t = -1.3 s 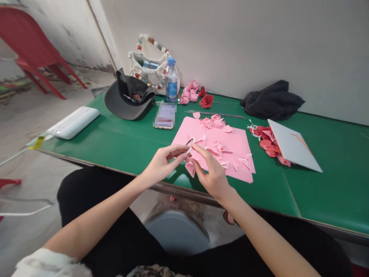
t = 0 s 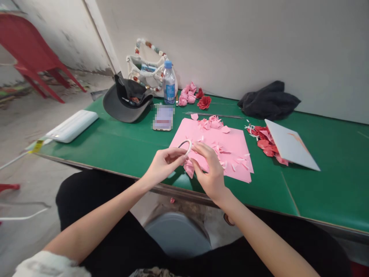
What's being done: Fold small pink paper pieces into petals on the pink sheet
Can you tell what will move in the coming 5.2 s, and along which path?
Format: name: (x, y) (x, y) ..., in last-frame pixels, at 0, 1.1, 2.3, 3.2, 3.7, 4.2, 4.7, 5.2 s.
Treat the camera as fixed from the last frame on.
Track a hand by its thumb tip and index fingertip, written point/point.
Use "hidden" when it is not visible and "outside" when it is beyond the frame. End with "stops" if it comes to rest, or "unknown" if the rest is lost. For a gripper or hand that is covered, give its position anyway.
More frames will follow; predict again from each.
thin white tape roll: (184, 149) (172, 137) (171, 147) stops
pink paper petal: (191, 156) (198, 161) hidden hidden hidden hidden hidden hidden
left hand: (189, 159)/(190, 152) (175, 147)/(179, 143) (193, 164)/(192, 153) (191, 161)/(190, 162) (190, 160)/(190, 158) (191, 161)/(191, 159) (190, 161)/(189, 161) (191, 161)/(192, 163)
right hand: (196, 160)/(194, 146) (201, 162)/(192, 160) (195, 163)/(197, 137) (197, 155)/(202, 134) (193, 158)/(199, 145) (193, 157)/(200, 145) (192, 157)/(202, 143) (194, 157)/(198, 147)

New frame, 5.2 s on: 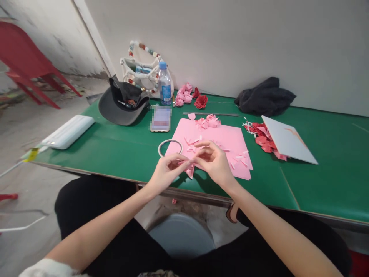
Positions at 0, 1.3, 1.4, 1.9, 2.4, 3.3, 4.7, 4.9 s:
thin white tape roll: (170, 148) (188, 147) (188, 147) (185, 148) (169, 145) stops
pink paper petal: (192, 159) (201, 161) (201, 161) (194, 159) hidden hidden hidden hidden
pink paper petal: hidden hidden hidden hidden (191, 167) (183, 153) (184, 158) (188, 155)
left hand: (190, 161)/(191, 163) (188, 159)/(191, 156) (188, 160)/(191, 157) (186, 162)/(191, 159) (175, 152)/(179, 149) (188, 159)/(188, 164) (192, 162)/(191, 169) (191, 162)/(190, 164)
right hand: (193, 158)/(196, 147) (195, 163)/(188, 151) (196, 161)/(190, 152) (196, 160)/(189, 157) (193, 171)/(185, 149) (196, 159)/(198, 144) (192, 162)/(206, 138) (196, 158)/(202, 139)

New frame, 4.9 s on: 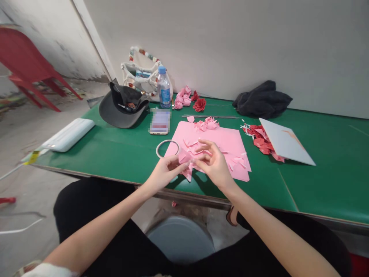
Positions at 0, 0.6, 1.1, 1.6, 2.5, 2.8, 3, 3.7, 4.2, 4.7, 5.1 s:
thin white tape roll: (167, 149) (176, 148) (183, 151) (180, 152) (165, 149) stops
pink paper petal: (186, 157) (202, 158) (197, 162) (190, 164) hidden hidden hidden hidden hidden hidden hidden
pink paper petal: hidden hidden hidden hidden (196, 122) (197, 130) (190, 152) (189, 161) stops
left hand: (189, 164)/(188, 166) (176, 157)/(181, 155) (186, 163)/(188, 157) (176, 155)/(179, 152) (178, 159)/(183, 156) (179, 158)/(182, 147) (185, 164)/(187, 152) (189, 165)/(190, 167) stops
right hand: (194, 160)/(200, 141) (199, 158)/(194, 145) (194, 165)/(188, 154) (193, 171)/(185, 172) (197, 125)/(193, 114) (194, 132)/(195, 115) (189, 151)/(195, 134) (192, 160)/(195, 144) (190, 160)/(194, 147) (191, 158)/(196, 149) (189, 160)/(195, 151)

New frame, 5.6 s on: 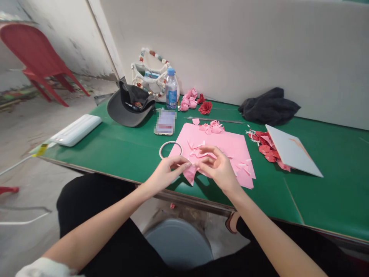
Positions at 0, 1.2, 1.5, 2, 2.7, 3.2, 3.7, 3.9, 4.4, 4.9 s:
thin white tape roll: (171, 151) (185, 152) (186, 154) (186, 152) (186, 153) (173, 145) (174, 150) stops
pink paper petal: (193, 163) (202, 163) (200, 164) (199, 167) (194, 166) hidden hidden hidden hidden hidden
pink paper petal: hidden hidden hidden hidden hidden hidden (198, 160) (194, 160) (190, 162) (184, 160)
left hand: (190, 165)/(191, 167) (187, 164)/(190, 159) (188, 165)/(191, 161) (186, 163)/(190, 163) (187, 164)/(190, 165) (175, 152)/(178, 152) (183, 159)/(186, 156) (188, 163)/(190, 159) (193, 168)/(195, 175) (192, 163)/(189, 168)
right hand: (198, 163)/(201, 150) (198, 165)/(195, 154) (196, 165)/(194, 153) (198, 166)/(195, 164) (200, 171)/(196, 181) (204, 166)/(202, 148) (211, 173)/(195, 151) (208, 171)/(198, 147) (202, 169)/(195, 151) (197, 163)/(202, 145)

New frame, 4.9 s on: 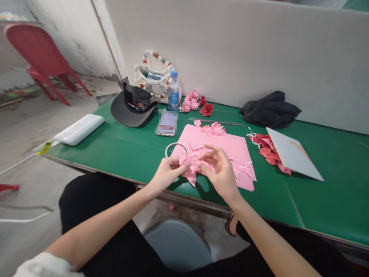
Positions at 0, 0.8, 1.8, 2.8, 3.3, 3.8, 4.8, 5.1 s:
thin white tape roll: (176, 152) (176, 152) (177, 152) (185, 154) (169, 140) (172, 153) stops
pink paper petal: (187, 161) (188, 162) (213, 164) (201, 168) (213, 156) hidden hidden hidden
pink paper petal: hidden hidden hidden hidden hidden (212, 130) (190, 163) (188, 162)
left hand: (194, 165)/(191, 169) (195, 167)/(196, 170) (180, 164)/(184, 163) (189, 166)/(193, 165) (176, 151)/(180, 151) (185, 164)/(189, 164) (191, 171)/(193, 171) (191, 168)/(192, 170)
right hand: (200, 164)/(204, 146) (197, 164)/(203, 155) (210, 165)/(207, 154) (198, 167)/(194, 160) (212, 158)/(211, 149) (213, 132)/(213, 118) (203, 167)/(199, 154) (201, 167)/(198, 153)

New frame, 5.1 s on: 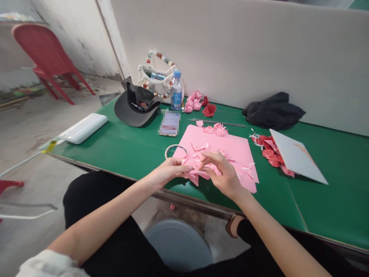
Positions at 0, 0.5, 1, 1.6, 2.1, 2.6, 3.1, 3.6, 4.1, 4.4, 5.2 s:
thin white tape roll: (176, 154) (176, 154) (176, 154) (176, 154) (177, 154) (187, 153) (188, 154) (189, 155) (176, 151) stops
pink paper petal: (192, 163) (190, 161) (191, 161) (190, 164) (200, 162) (204, 161) (204, 168) (198, 166) hidden hidden hidden
pink paper petal: hidden hidden hidden hidden hidden hidden hidden hidden (194, 174) (196, 167) (198, 164)
left hand: (195, 169)/(195, 171) (195, 165)/(196, 169) (196, 166)/(198, 169) (197, 168)/(197, 171) (191, 167)/(190, 159) (186, 159)/(191, 159) (193, 166)/(196, 165) (186, 160)/(189, 159) (184, 161)/(188, 159) (189, 160)/(193, 157) (194, 167)/(195, 169)
right hand: (204, 168)/(203, 154) (200, 164)/(206, 149) (200, 164)/(205, 152) (198, 166)/(205, 157) (205, 165)/(205, 155) (205, 164)/(201, 154) (200, 168)/(196, 164) (204, 173)/(199, 181) (201, 173)/(187, 163) (204, 169)/(196, 157) (203, 162)/(207, 148)

